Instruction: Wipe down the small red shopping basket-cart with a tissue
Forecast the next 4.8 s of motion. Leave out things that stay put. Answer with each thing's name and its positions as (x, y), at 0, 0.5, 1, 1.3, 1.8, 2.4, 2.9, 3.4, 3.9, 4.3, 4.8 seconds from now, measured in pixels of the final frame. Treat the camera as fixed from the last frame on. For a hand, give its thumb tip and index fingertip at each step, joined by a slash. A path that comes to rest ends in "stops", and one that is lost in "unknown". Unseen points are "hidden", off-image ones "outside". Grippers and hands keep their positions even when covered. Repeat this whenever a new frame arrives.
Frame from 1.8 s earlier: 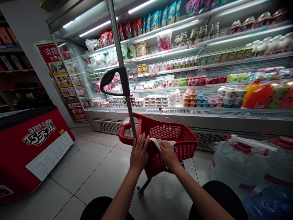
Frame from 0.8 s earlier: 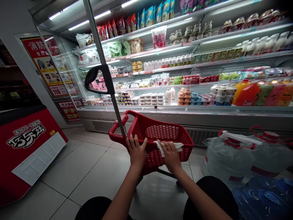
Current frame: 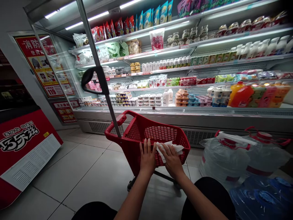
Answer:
small red shopping cart: (149, 138) (149, 138) (147, 139) (144, 140) (142, 140) (143, 139) (143, 142) (145, 143) (146, 145) (149, 144) (153, 144)
white tissue: (168, 149) (176, 151) (171, 157) (155, 165) (161, 160) (168, 150) (159, 161) (161, 151) (146, 167) (156, 145) (167, 139)
left hand: (153, 156)/(155, 142) (153, 156)/(156, 141) (149, 155)/(150, 140) (145, 149)/(141, 140) (152, 155)/(148, 145) (151, 155)/(148, 142) (148, 156)/(144, 144) (146, 158)/(147, 145) (138, 158)/(136, 146) (137, 155)/(133, 143) (144, 159)/(142, 146)
right hand: (168, 156)/(159, 145) (175, 156)/(170, 145) (176, 165)/(165, 151) (168, 178)/(152, 162) (166, 172)/(155, 159) (169, 158)/(163, 150) (167, 170)/(154, 164) (165, 158)/(157, 155) (155, 175)/(141, 171) (159, 153)/(151, 146) (169, 147)/(161, 139)

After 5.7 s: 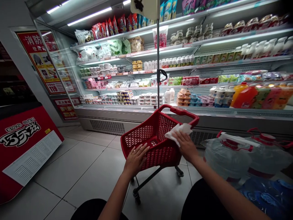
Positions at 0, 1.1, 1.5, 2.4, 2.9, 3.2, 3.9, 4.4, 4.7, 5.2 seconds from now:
white tissue: (179, 132) (181, 130) (180, 131) (183, 133) (170, 139) (181, 130) (159, 142) (165, 142) (163, 142) (166, 152)
left hand: (145, 157)/(150, 147) (146, 158)/(150, 147) (145, 158)/(150, 148) (147, 160)/(151, 148) (148, 159)/(149, 147) (151, 160)/(150, 146) (145, 162)/(143, 148) (146, 168)/(142, 147) (151, 164)/(147, 146) (145, 162)/(145, 148)
right hand: (179, 143)/(173, 133) (184, 139)/(176, 130) (186, 134)/(177, 128) (186, 139)/(179, 130) (175, 146)/(167, 137) (183, 139)/(177, 128) (163, 150)/(155, 139) (168, 150)/(160, 140) (166, 149)/(160, 138) (174, 161)/(163, 150)

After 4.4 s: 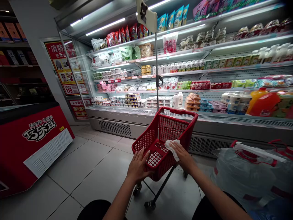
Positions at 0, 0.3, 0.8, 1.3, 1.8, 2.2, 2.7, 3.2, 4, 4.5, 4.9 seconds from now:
small red shopping cart: (163, 144) (162, 143) (162, 146) (160, 145) (160, 145) (158, 144) (156, 143) (156, 145) (157, 148) stops
white tissue: (173, 147) (171, 146) (174, 158) (169, 164) (188, 159) (175, 168) (174, 160) (191, 158) (171, 149) (179, 149) (149, 149)
left hand: (153, 172)/(150, 150) (158, 168)/(154, 149) (152, 166)/(152, 151) (161, 174)/(161, 156) (164, 170)/(162, 151) (167, 168)/(166, 152) (167, 165)/(167, 149) (154, 158)/(159, 144) (155, 155)/(156, 144) (146, 152)/(145, 143) (143, 152)/(144, 139)
right hand: (176, 155)/(168, 144) (174, 154)/(168, 143) (182, 168)/(171, 155) (175, 180)/(165, 163) (188, 171)/(183, 157) (181, 184)/(171, 167) (176, 170)/(171, 156) (187, 166)/(188, 153) (169, 157)/(165, 146) (175, 156)/(173, 145) (146, 159)/(141, 145)

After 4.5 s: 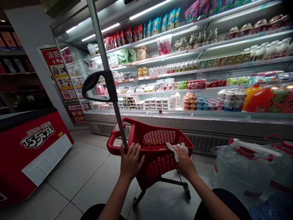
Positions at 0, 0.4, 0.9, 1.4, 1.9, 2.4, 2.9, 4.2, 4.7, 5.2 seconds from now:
small red shopping cart: (153, 151) (154, 151) (156, 151) (157, 151) (157, 150) (155, 150) (156, 150) (152, 148) (149, 146) (146, 147)
white tissue: (177, 150) (147, 151) (156, 151) (170, 151) (158, 151) (161, 151) (164, 147) (158, 149) (183, 152) (160, 162)
left hand: (144, 154)/(142, 145) (141, 154)/(141, 141) (143, 156)/(146, 141) (146, 158)/(150, 145) (148, 157)/(149, 147) (146, 158)/(148, 147) (145, 158)/(148, 146) (145, 160)/(148, 146) (148, 157)/(146, 143) (149, 152)/(141, 144)
right hand: (173, 156)/(171, 146) (144, 161)/(139, 147) (153, 161)/(146, 147) (168, 159)/(165, 146) (157, 161)/(151, 149) (159, 161)/(154, 148) (162, 157)/(158, 145) (155, 159)/(151, 148) (177, 158)/(175, 149) (160, 174)/(155, 161)

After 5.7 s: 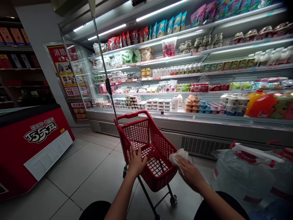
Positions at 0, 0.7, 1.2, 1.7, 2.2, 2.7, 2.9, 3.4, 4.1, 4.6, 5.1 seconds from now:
small red shopping cart: (148, 150) (151, 150) (151, 150) (151, 151) (150, 149) (152, 149) (153, 149) (155, 151) stops
white tissue: (178, 158) (172, 163) (175, 165) (169, 150) (156, 165) (159, 155) (163, 149) (169, 148) (171, 145) (174, 145) (170, 148)
left hand: (145, 156)/(140, 145) (141, 152)/(141, 143) (170, 172)/(167, 157) (154, 179)/(156, 164) (140, 160)/(138, 148) (146, 163)/(142, 149) (143, 159)/(139, 147) (150, 165)/(146, 151) (151, 166)/(151, 152) (151, 166)/(151, 153) (164, 163)/(162, 148)
right hand: (178, 170)/(171, 161) (175, 177)/(166, 165) (173, 176)/(171, 162) (170, 159)/(164, 151) (157, 182)/(149, 170) (160, 166)/(153, 157) (164, 156)/(157, 149) (170, 158)/(163, 150) (173, 155)/(166, 146) (176, 155)/(169, 147) (171, 159)/(164, 149)

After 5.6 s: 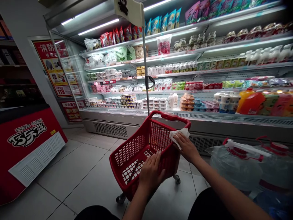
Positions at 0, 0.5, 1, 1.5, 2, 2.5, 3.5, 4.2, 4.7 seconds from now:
small red shopping cart: (148, 154) (147, 155) (147, 154) (147, 153) (148, 152) (148, 151) (150, 151) (154, 150) (157, 150)
white tissue: (179, 136) (183, 134) (176, 140) (169, 146) (168, 148) (169, 140) (157, 158) (162, 167) (177, 155)
left hand: (164, 170)/(162, 153) (160, 172)/(160, 155) (159, 171)/(160, 153) (159, 170)/(160, 152) (162, 169)/(160, 151) (147, 172)/(149, 158) (159, 182)/(155, 160) (156, 175)/(154, 154) (153, 177)/(151, 155)
right hand: (177, 144)/(173, 135) (187, 144)/(178, 134) (182, 149)/(171, 140) (174, 154)/(164, 146) (176, 155)/(165, 146) (172, 150)/(163, 142) (160, 172)/(151, 162) (170, 182)/(156, 170) (177, 169)/(171, 157)

